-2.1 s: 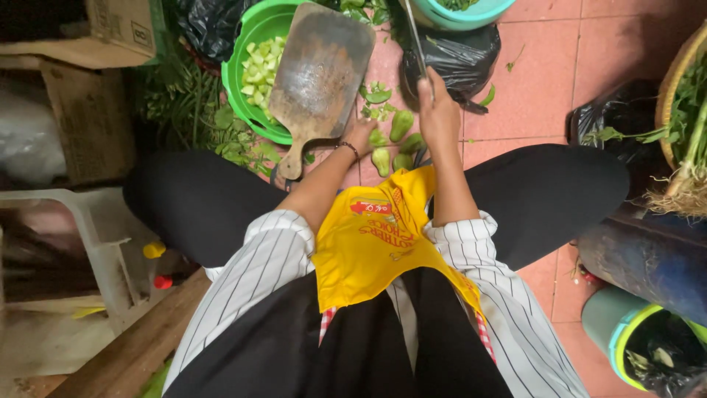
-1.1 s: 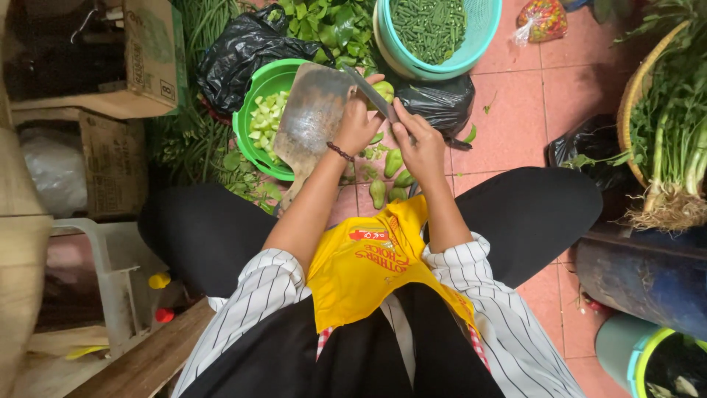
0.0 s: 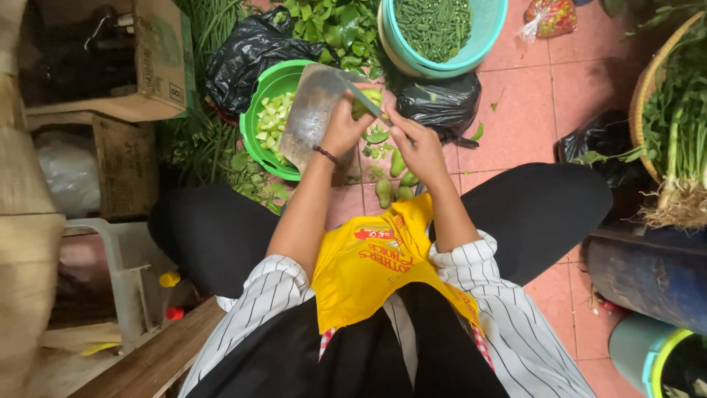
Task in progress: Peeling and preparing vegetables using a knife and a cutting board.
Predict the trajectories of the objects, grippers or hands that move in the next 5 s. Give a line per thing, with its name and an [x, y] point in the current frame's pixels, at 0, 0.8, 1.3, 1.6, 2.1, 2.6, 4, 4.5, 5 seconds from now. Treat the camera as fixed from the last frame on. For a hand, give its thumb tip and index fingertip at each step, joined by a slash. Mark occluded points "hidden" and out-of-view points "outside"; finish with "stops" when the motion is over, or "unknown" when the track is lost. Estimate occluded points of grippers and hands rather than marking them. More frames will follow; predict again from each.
kitchen knife: [369, 104] [380, 102] [405, 83] [389, 108] [381, 125] [375, 113] [399, 82] [382, 100] [409, 78]
small green chayote: [368, 102] [379, 105] [376, 104] [373, 106] [370, 109] [375, 110] [363, 90] [365, 102] [383, 115]
left hand: [383, 114]/[373, 86] [389, 120]/[382, 93] [388, 115]/[373, 85] [391, 120]/[370, 91] [384, 120]/[366, 94] [390, 121]/[370, 99] [351, 92]/[363, 73] [366, 124]/[353, 94] [376, 133]/[377, 101]
right hand: [391, 131]/[385, 112] [398, 124]/[394, 102] [413, 116]/[417, 116] [401, 126]/[398, 102] [389, 137]/[384, 109] [387, 133]/[388, 103] [408, 118]/[403, 102] [393, 126]/[393, 99] [416, 105]/[412, 108]

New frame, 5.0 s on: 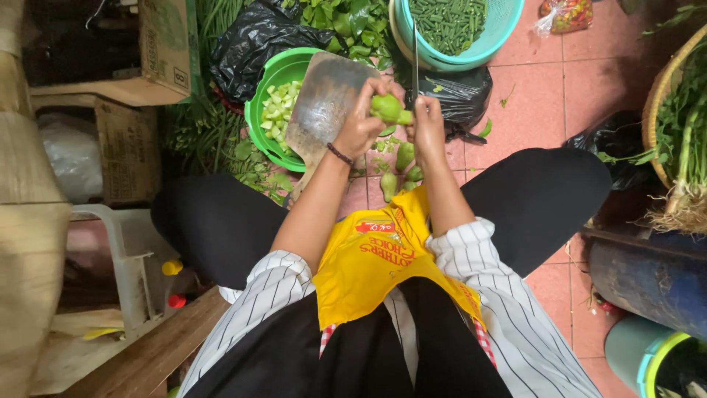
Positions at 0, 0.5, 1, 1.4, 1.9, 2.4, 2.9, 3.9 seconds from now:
kitchen knife: [415, 72] [383, 120] [356, 114] [363, 110] [356, 111] [353, 114] [354, 121] [364, 106]
small green chayote: [388, 108] [335, 106] [340, 112] [346, 112] [332, 95] [336, 103] [332, 113] [342, 95]
left hand: [380, 127]/[382, 94] [345, 110]/[331, 98] [343, 106]/[328, 108] [343, 117]/[347, 102] [333, 104]/[319, 85] [339, 111]/[331, 97] [334, 120]/[333, 104] [344, 101]/[345, 80]
right hand: [421, 100]/[416, 102] [381, 131]/[385, 122] [366, 140]/[374, 140] [370, 137]/[378, 135] [366, 139]/[375, 137] [369, 141]/[374, 139] [363, 143]/[364, 140] [374, 132]/[384, 133]

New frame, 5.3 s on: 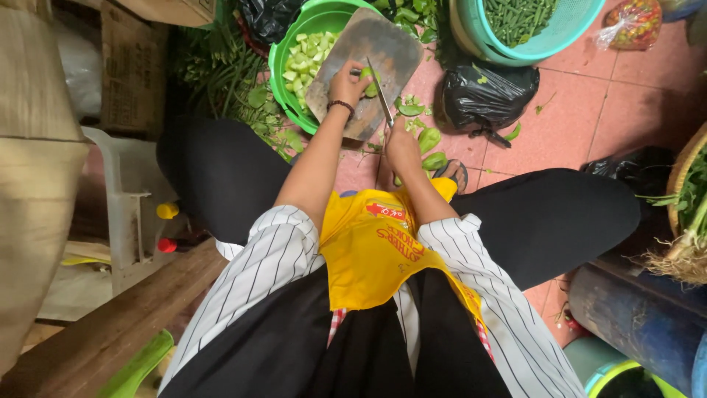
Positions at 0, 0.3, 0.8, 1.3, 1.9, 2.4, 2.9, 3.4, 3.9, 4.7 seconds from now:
kitchen knife: [382, 97] [382, 100] [380, 103] [381, 102] [368, 113] [368, 109] [377, 108] [372, 112] [373, 104] [367, 111]
small green chayote: [369, 81] [369, 84] [376, 88] [355, 98] [359, 90] [358, 82] [352, 84] [356, 88] [359, 82] [359, 81]
left hand: [369, 81]/[362, 72] [370, 83]/[362, 75] [375, 91]/[368, 80] [363, 90]/[335, 61] [357, 94]/[323, 60] [358, 86]/[320, 54] [351, 96]/[350, 78] [355, 96]/[354, 80] [357, 91]/[352, 78] [354, 93]/[348, 84]
right hand: [388, 131]/[398, 129] [387, 132]/[396, 131] [385, 129]/[394, 121] [388, 132]/[397, 129] [372, 145]/[383, 144] [377, 137]/[384, 134] [386, 137]/[396, 133] [381, 141]/[391, 138] [382, 132]/[390, 130] [378, 138]/[387, 136]

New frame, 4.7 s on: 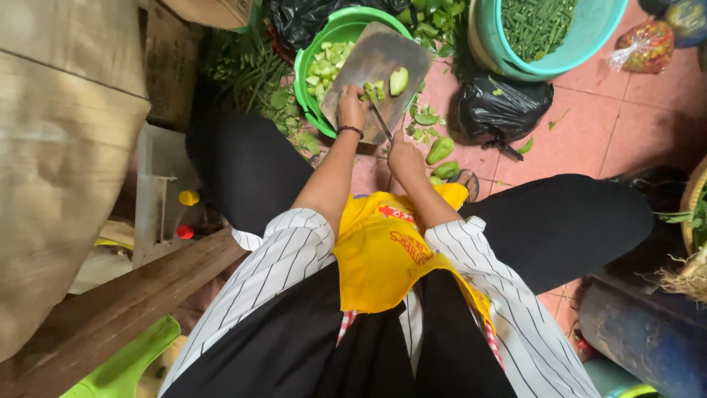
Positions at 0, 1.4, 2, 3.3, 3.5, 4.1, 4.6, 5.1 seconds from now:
kitchen knife: [380, 119] [390, 116] [391, 123] [397, 121] [397, 121] [392, 120] [401, 112] [400, 120]
small green chayote: [372, 92] [379, 87] [376, 53] [375, 99] [376, 100] [385, 101] [380, 105] [381, 96]
left hand: [367, 103]/[362, 94] [352, 88]/[356, 77] [360, 58]/[347, 47] [368, 103]/[341, 55] [372, 95]/[341, 68] [384, 98]/[348, 68] [362, 98]/[379, 76] [377, 108]/[380, 88]
right hand: [389, 145]/[397, 144] [399, 141]/[410, 141] [406, 151]/[408, 150] [403, 150]/[413, 151] [405, 150]/[414, 150] [399, 149]/[403, 150] [404, 141]/[413, 137] [406, 148]/[416, 142]

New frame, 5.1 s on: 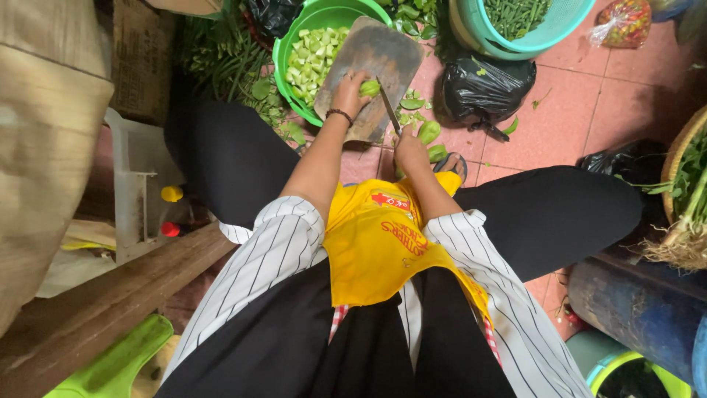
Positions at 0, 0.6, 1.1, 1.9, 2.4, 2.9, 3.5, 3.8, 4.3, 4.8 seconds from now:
kitchen knife: [390, 111] [387, 113] [387, 111] [385, 117] [406, 103] [412, 111] [511, 116] [491, 117] [442, 106] [441, 100]
long pale green chayote: hidden hidden hidden hidden [403, 166] [403, 166] [397, 186] [404, 183] [441, 122] [440, 119]
wooden cutting board: [369, 78] [369, 78] [369, 78] [369, 78] [369, 78] [372, 89] [381, 91] stops
left hand: [366, 100]/[368, 79] [368, 102]/[370, 84] [369, 98]/[368, 82] [372, 100]/[369, 85] [365, 92]/[373, 75] [341, 74]/[332, 75] [412, 172]/[406, 160] [396, 191]/[403, 172] [447, 136]/[443, 106] [443, 133]/[432, 111]
right hand: [398, 138]/[407, 132] [396, 138]/[403, 135] [393, 138]/[398, 136] [386, 138]/[394, 140] [411, 132]/[421, 131] [417, 140]/[426, 139] [510, 148]/[518, 152] [491, 149]/[492, 145] [458, 141]/[461, 117] [453, 134]/[454, 114]

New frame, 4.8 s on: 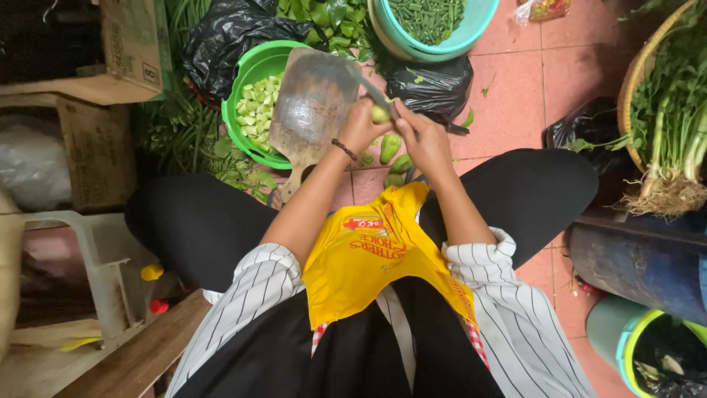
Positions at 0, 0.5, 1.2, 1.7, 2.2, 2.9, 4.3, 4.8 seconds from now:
kitchen knife: [378, 95] [398, 74] [400, 60] [399, 89] [380, 87] [345, 76] [372, 56] [358, 82]
long pale green chayote: [382, 113] [369, 90] [391, 109] [356, 73] [325, 75] [337, 74] [360, 83] [363, 64]
left hand: [397, 125]/[380, 107] [368, 84]/[354, 79] [394, 101]/[384, 90] [345, 74]/[355, 74] [312, 70]/[336, 76] [340, 87]/[351, 82] [348, 73]/[357, 73] [363, 86]/[360, 47]
right hand: [400, 124]/[395, 104] [411, 110]/[407, 88] [413, 95]/[406, 81] [411, 107]/[406, 111] [391, 111]/[383, 110] [368, 112]/[362, 89] [386, 93]/[388, 61] [376, 110]/[373, 80]

